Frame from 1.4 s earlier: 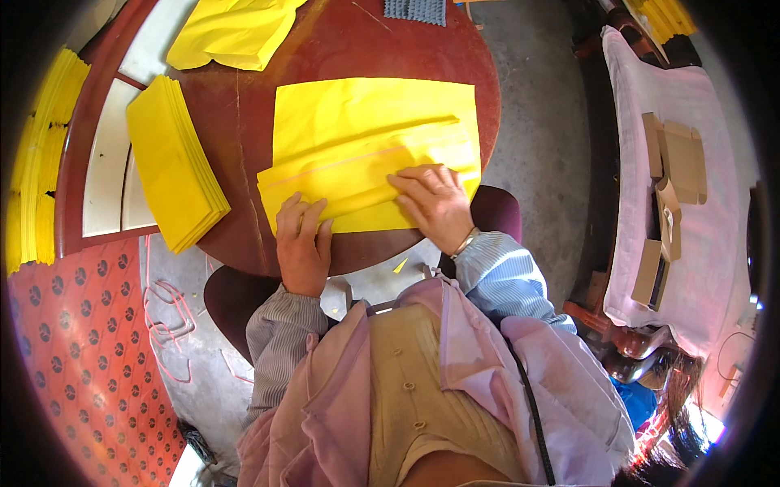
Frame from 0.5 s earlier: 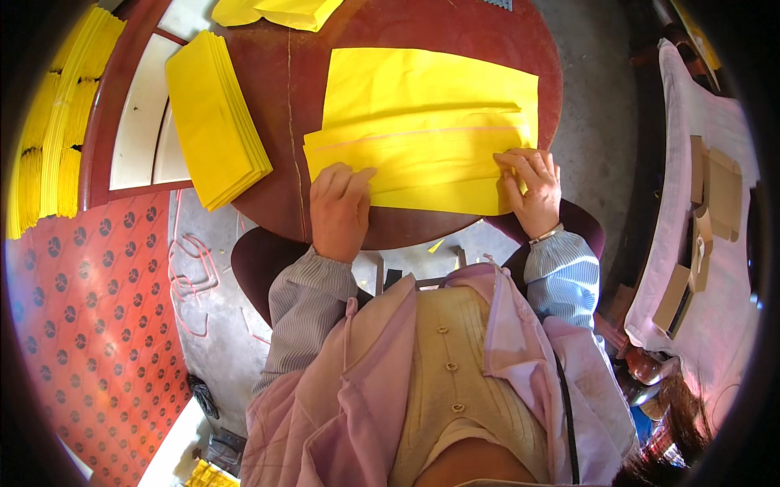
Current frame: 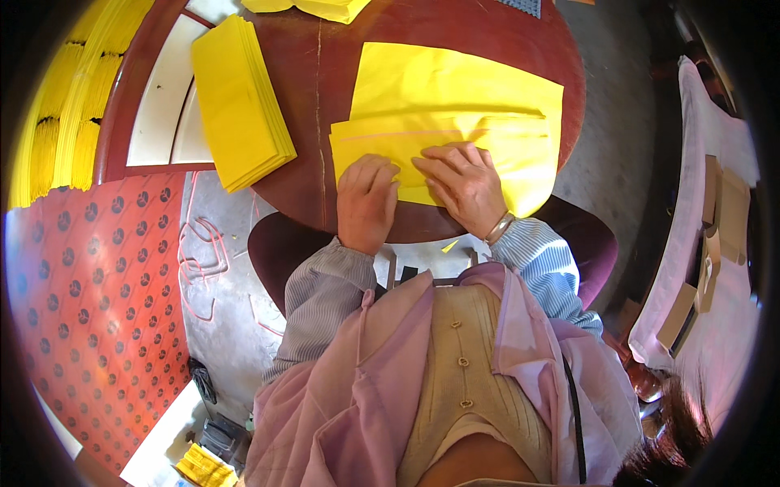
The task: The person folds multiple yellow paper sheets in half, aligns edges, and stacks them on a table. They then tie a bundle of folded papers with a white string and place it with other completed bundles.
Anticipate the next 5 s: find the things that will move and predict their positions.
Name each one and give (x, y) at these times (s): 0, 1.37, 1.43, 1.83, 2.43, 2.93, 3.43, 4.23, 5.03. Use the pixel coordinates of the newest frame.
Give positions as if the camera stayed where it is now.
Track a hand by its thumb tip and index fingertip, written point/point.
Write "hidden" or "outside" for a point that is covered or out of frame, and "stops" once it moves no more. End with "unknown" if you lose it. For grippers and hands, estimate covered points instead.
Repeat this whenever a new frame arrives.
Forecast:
left hand: (395, 184)/(394, 173) (385, 199)/(392, 184) (384, 194)/(388, 180) (384, 191)/(387, 179) (383, 210)/(388, 193) (371, 206)/(372, 197) (368, 197)/(365, 196) (434, 158)/(414, 117) (435, 156)/(416, 115)
right hand: (438, 181)/(429, 164) (522, 181)/(522, 172) (527, 180)/(528, 173) (479, 184)/(471, 171) (473, 189)/(467, 172) (505, 180)/(503, 166) (525, 176)/(524, 166) (433, 159)/(435, 120) (520, 150)/(525, 117)

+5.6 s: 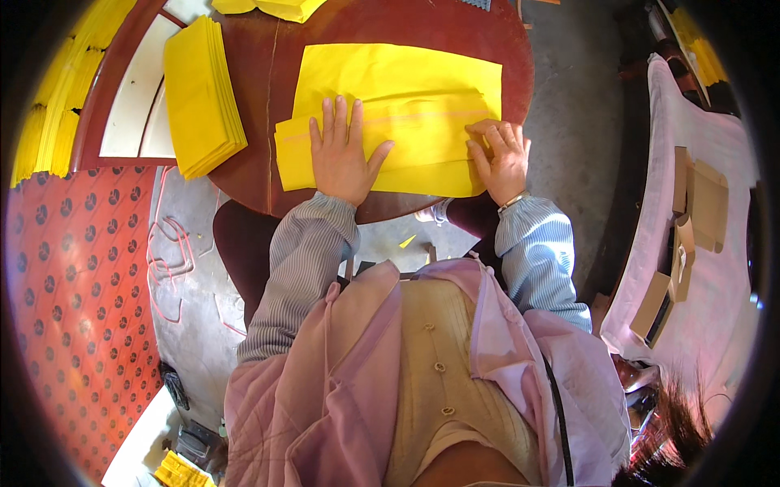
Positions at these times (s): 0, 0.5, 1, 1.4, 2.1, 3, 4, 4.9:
left hand: (388, 144)/(357, 104) (368, 138)/(351, 101) (340, 162)/(329, 126) (319, 165)/(293, 140) (359, 139)/(344, 105) (375, 147)/(340, 100) (374, 150)/(339, 103) (361, 139)/(328, 98)
right hand: (471, 143)/(474, 129) (415, 127)/(413, 91) (416, 128)/(414, 92) (403, 148)/(411, 93) (405, 141)/(411, 92) (433, 160)/(437, 88) (440, 138)/(445, 101) (436, 103)/(438, 102)

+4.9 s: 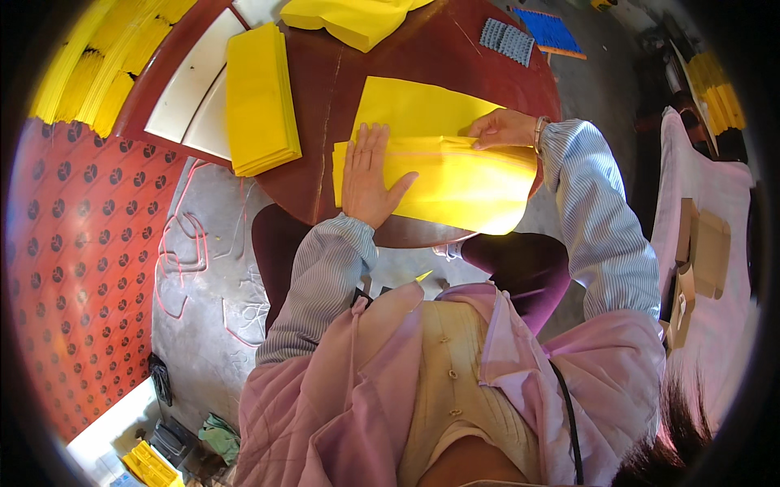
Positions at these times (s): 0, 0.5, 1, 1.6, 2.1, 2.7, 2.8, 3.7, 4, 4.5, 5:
folded yellow paper with pink stripe: (436, 177) (437, 189) (372, 149) (272, 98) (270, 95) (269, 95) (269, 95) (275, 97) stops
left hand: (408, 171)/(384, 128) (421, 196)/(435, 187) (361, 157)/(356, 132) (253, 85)/(249, 83) (246, 79)/(242, 79) (241, 91)/(233, 86) (235, 100)/(225, 93) (191, 49)/(180, 15) (289, 82)/(261, 55) (288, 85)/(255, 56) (294, 122)/(263, 84)
right hand: (476, 147)/(477, 147) (487, 167)/(472, 158) (422, 170)/(406, 148) (289, 88)/(289, 86) (291, 86)/(291, 85) (293, 85)/(298, 79) (292, 90)/(299, 81) (290, 86)/(297, 91) (290, 92)/(299, 98) (293, 73)/(297, 65) (250, 68)/(242, 61)

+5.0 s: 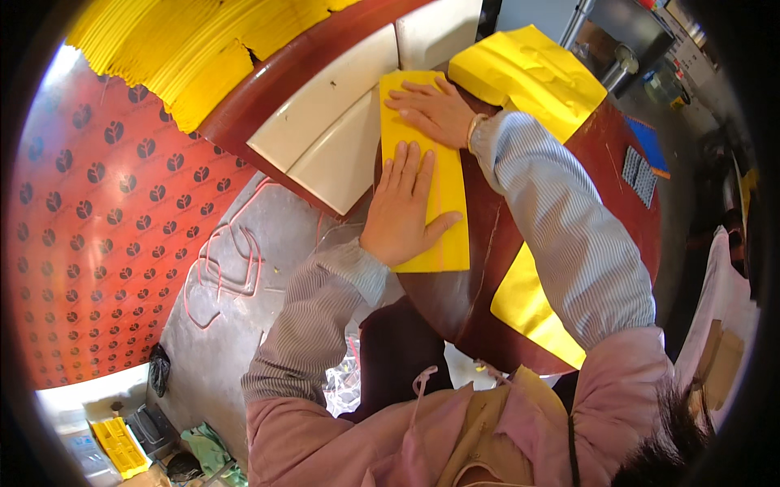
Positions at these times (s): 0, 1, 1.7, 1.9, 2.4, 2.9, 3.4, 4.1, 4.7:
stack of folded yellow papers: (427, 173) (416, 162) stops
left hand: (451, 214)/(428, 152) (420, 245)/(398, 223) (410, 256)/(394, 218) (411, 257)/(393, 219) (389, 240)/(382, 220) (396, 253)/(387, 224) (395, 242)/(382, 222) (402, 248)/(389, 225) (407, 246)/(392, 224)
right hand: (401, 115)/(387, 99) (441, 275)/(446, 252) (430, 280)/(427, 257) (427, 281)/(420, 256) (429, 285)/(424, 251) (422, 294)/(412, 252) (425, 290)/(421, 252) (429, 288)/(410, 257) (420, 272)/(424, 246)

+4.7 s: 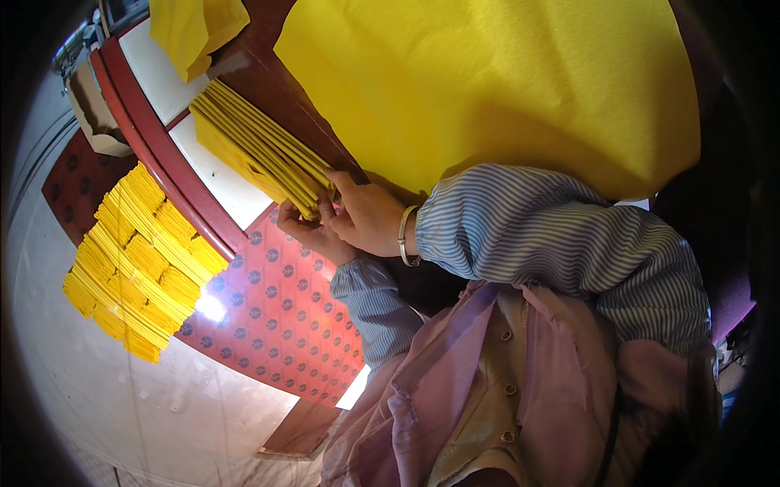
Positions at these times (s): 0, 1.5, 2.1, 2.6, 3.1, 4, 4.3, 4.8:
stack of folded yellow papers: (260, 144) (285, 111) (405, 164) (414, 184) (435, 215) (269, 219) (290, 180) (270, 211)
left hand: (318, 191)/(294, 198) (262, 135)/(267, 117) (374, 199)/(369, 178) (390, 209)/(411, 178) (417, 226)/(430, 185) (344, 276)/(254, 223) (358, 235)/(269, 200) (351, 233)/(289, 211)
right hand: (325, 212)/(331, 170) (263, 104)/(269, 62) (398, 140)/(395, 101) (420, 188)/(413, 128) (425, 258)/(421, 177) (384, 252)/(237, 121) (402, 203)/(287, 110) (388, 237)/(292, 163)

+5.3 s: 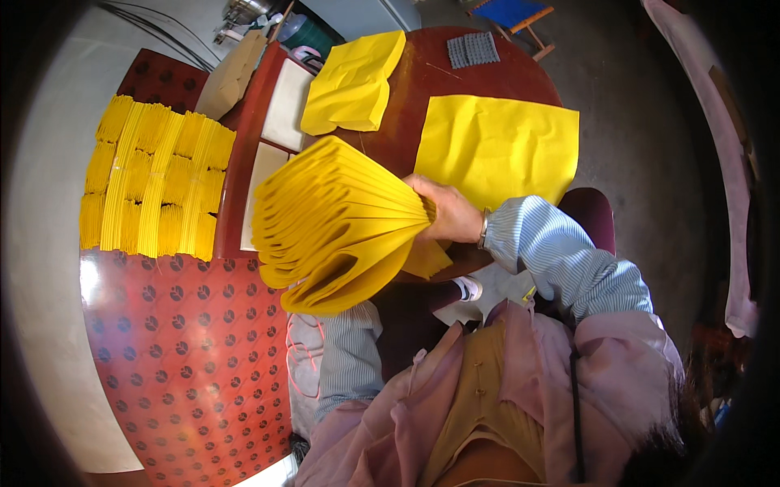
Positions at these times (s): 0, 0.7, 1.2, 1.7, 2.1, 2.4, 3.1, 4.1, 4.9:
stack of folded yellow papers: (353, 225) (394, 215) (395, 213) (391, 212) (394, 217) (406, 214) (397, 214) stops
left hand: (371, 233)/(353, 208) (378, 209)/(384, 210) (355, 210)/(338, 205) (377, 179)/(352, 160) (380, 178)/(354, 159) (386, 164)/(364, 145) (391, 162)/(365, 144) (340, 276)/(328, 261) (374, 273)/(367, 259)
right hand: (405, 243)/(393, 191) (390, 211)/(403, 200) (396, 202)/(408, 180) (416, 297)/(392, 273) (423, 295)/(400, 275) unknown

